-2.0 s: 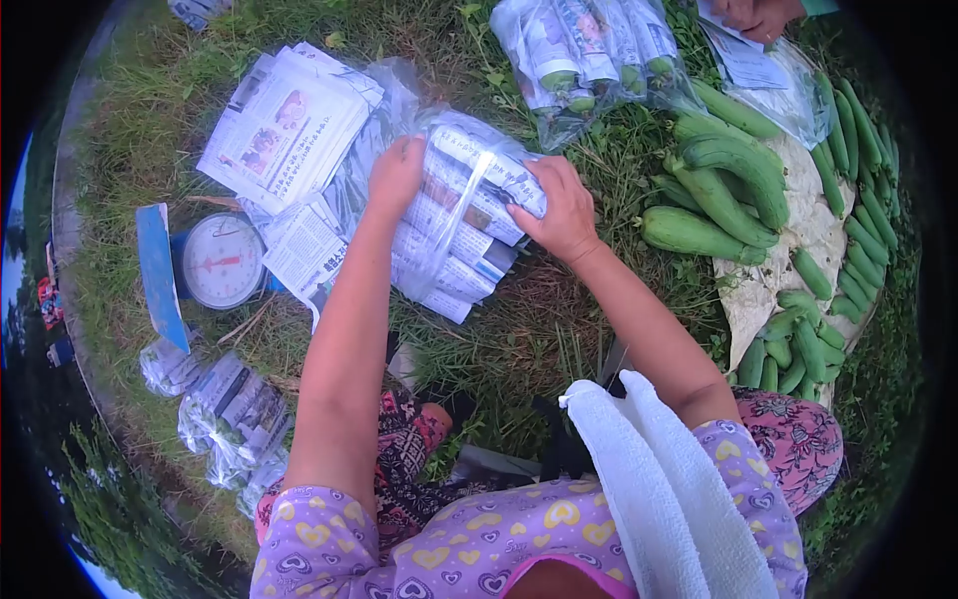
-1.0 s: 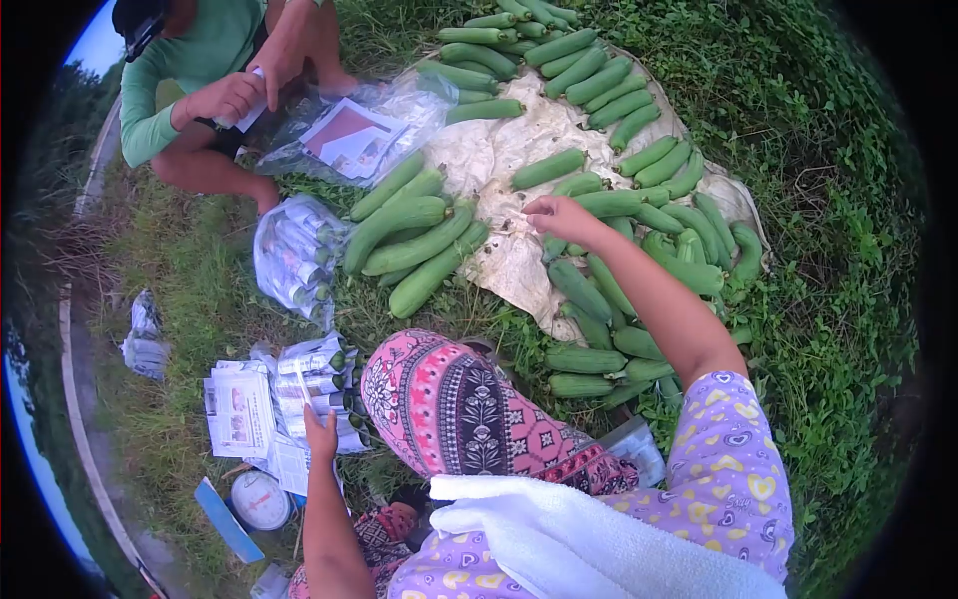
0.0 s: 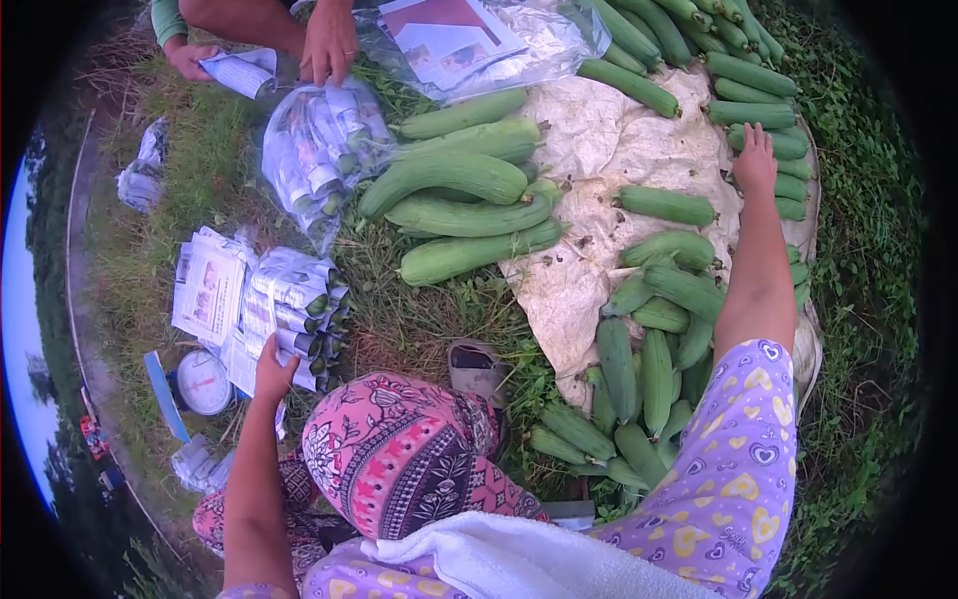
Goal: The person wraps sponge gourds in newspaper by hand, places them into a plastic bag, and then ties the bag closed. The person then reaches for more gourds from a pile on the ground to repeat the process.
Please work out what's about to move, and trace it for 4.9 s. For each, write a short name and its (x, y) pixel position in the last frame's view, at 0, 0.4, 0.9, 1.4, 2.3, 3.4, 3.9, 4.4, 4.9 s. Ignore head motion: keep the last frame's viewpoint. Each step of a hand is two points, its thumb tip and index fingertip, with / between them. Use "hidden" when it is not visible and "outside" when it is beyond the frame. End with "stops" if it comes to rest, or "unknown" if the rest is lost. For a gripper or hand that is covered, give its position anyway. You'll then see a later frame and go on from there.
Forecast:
green sponge gourd: (771, 144) (774, 143) (775, 147) outside (257, 404) (258, 405) (259, 404) (254, 407) (248, 403)
newspaper sheet with 'Every Day' print: (247, 364) (247, 364) (247, 364) (247, 364) (256, 386) (255, 388) (259, 382) (258, 385) (260, 394)
left hand: (296, 357)/(271, 335) (278, 361)/(264, 330) (198, 403)/(190, 384) (252, 450)/(245, 434) (271, 428)/(271, 425) (268, 429)/(271, 427) (268, 423)/(266, 421) (263, 420)/(265, 418) (247, 420)/(235, 417)
right hand: (746, 150)/(744, 122) (752, 139)/(749, 126) (762, 146)/(791, 146) outside (270, 402)/(262, 400) (271, 405)/(271, 402) (272, 402)/(271, 400) (265, 405)/(262, 397) (267, 412)/(261, 409)

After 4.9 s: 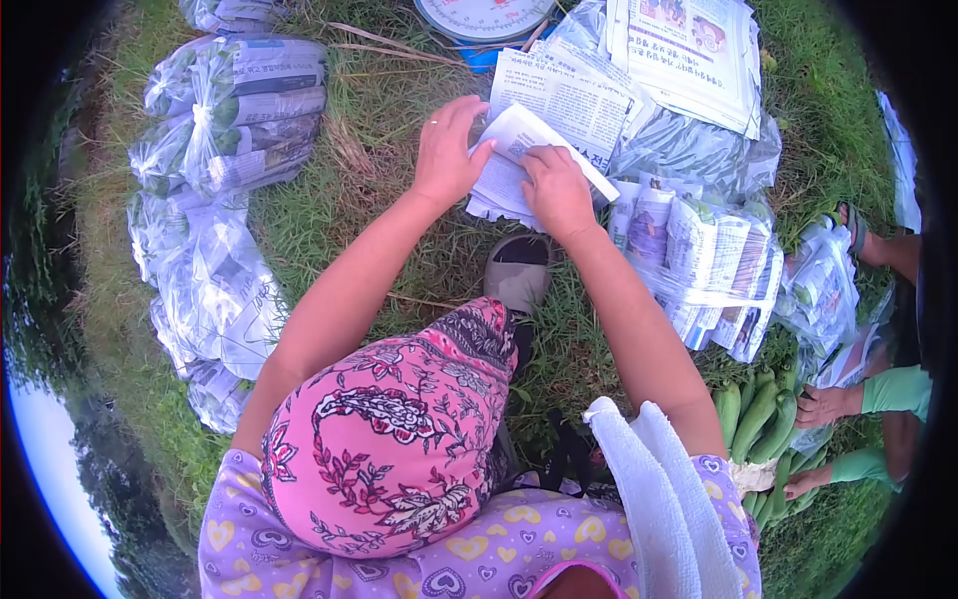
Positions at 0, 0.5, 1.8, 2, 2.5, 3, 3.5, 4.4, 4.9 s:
clear plastic bag of newspaper-wrapped gourds: (699, 264) (699, 264) (699, 264) (697, 279) (676, 252) (697, 264) (713, 262) stops
green sponge gourd: (539, 148) (527, 152) (835, 415) (794, 400) (765, 360) (761, 354) (763, 357) (757, 344) (760, 323)
newspaper sheet with 'Every Day' print: (542, 150) (527, 152) (828, 371) (788, 375) (762, 353) (756, 349) (765, 359) (761, 347) (760, 324)
left hand: (491, 141)/(485, 108) (502, 164)/(510, 167) (817, 320)/(813, 292) (779, 322)/(784, 290) (770, 296)/(763, 287) (778, 315)/(780, 312) (775, 335)/(785, 333) (773, 337)/(783, 338) (772, 342)/(782, 343)
right hand: (524, 185)/(523, 167) (522, 167)/(525, 135) (819, 441)/(850, 411) (781, 423)/(801, 396) (742, 391)/(771, 371) (752, 374)/(766, 345) (749, 381)/(767, 352) (746, 381)/(750, 358) (764, 353)/(744, 340)

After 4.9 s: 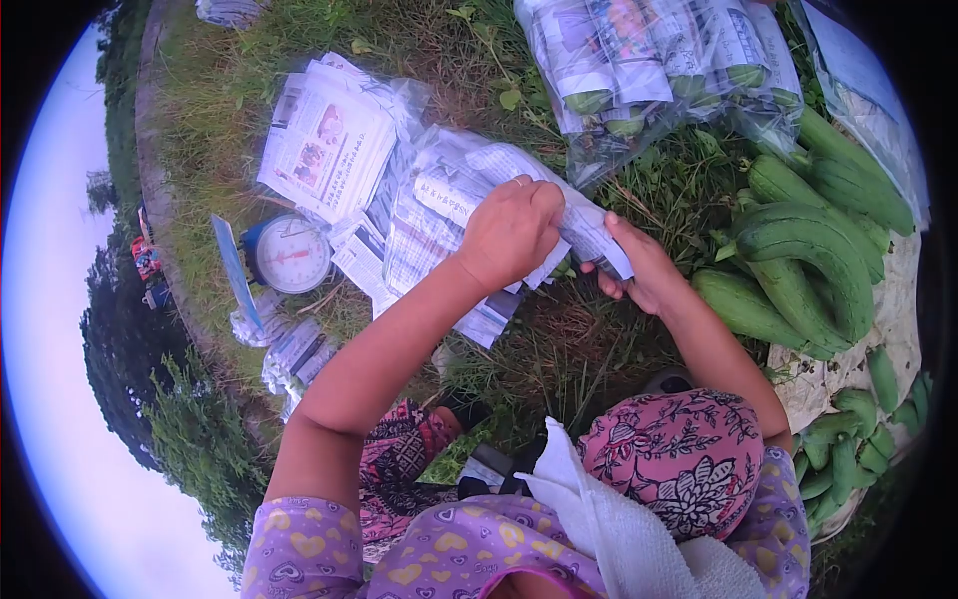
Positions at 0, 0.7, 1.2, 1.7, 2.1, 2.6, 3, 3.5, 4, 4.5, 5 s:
clear plastic bag of newspaper-wrapped gourds: (461, 235) (459, 233) (482, 231) (473, 226) (470, 230) (459, 238) (463, 245) (473, 252) (435, 409) (212, 327) (219, 267)
green sponge gourd: (557, 210) (540, 187) (524, 179) (505, 170) (493, 171) hidden hidden hidden hidden hidden hidden
newspaper sheet with 'Every Day' print: (557, 210) (540, 187) (524, 179) (505, 170) (493, 171) hidden hidden hidden hidden hidden hidden
left hand: (549, 226)/(549, 216) (545, 209)/(541, 196) (440, 128)/(447, 148) (447, 127)/(445, 146) (419, 136)/(411, 136) (454, 353)/(435, 339) (456, 332)/(441, 328) (437, 320)/(423, 313) (336, 423)/(317, 414) (177, 394)/(171, 390) (186, 343)/(183, 343)
right hand: (605, 221)/(590, 231) (586, 205)/(574, 216) (577, 230)/(589, 186) (563, 176)/(546, 205) (569, 184)/(583, 157) (539, 204)/(508, 186) (527, 202)/(514, 202) (532, 244)/(523, 236) (425, 474)/(419, 465) (124, 338)/(125, 343) (161, 238)/(156, 231)

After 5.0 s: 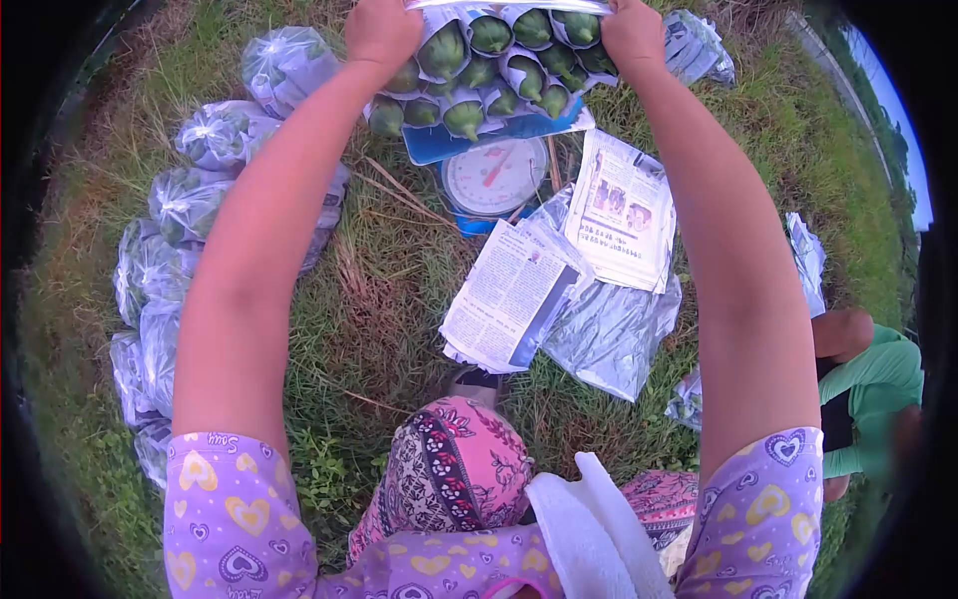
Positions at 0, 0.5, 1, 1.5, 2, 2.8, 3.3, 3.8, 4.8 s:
clear plastic bag of newspaper-wrapped gourds: (491, 60) (494, 79) (505, 74) (501, 93) (501, 93) (501, 93) (501, 93) (501, 93) hidden
short green sponge gourd: (651, 570) (651, 570) (651, 570) (651, 570) (651, 570) (643, 561) (669, 571) (829, 489) (484, 311)
left hand: outside (447, 67)/(447, 51) (445, 139)/(436, 96) (496, 260)/(512, 227) (689, 412)/(720, 404) (634, 454)/(663, 435) (466, 368)/(471, 346) (441, 338)/(449, 335) (448, 322)/(452, 318)
right hand: (613, 16)/(618, 9) (621, 79)/(624, 72) (666, 335)/(674, 318) outside outside (654, 553)/(646, 545) (675, 564)/(670, 558) (811, 503)/(815, 482) (504, 332)/(508, 309)

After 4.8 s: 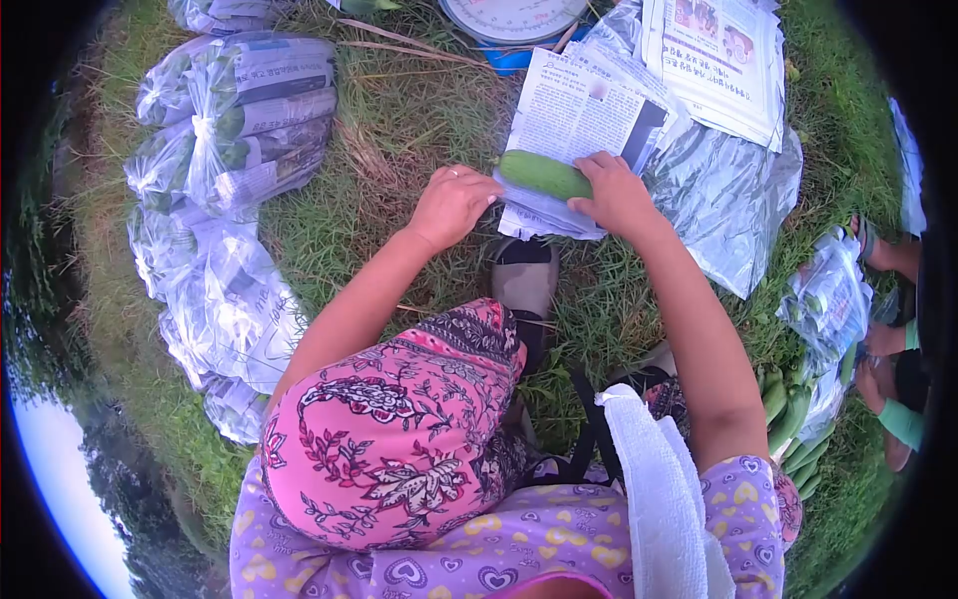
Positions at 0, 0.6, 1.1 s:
left hand: (491, 198)/(497, 192) (492, 190)/(495, 185) (509, 172)/(510, 159)
right hand: (575, 204)/(578, 170) (568, 211)/(567, 202) (574, 178)/(573, 175)

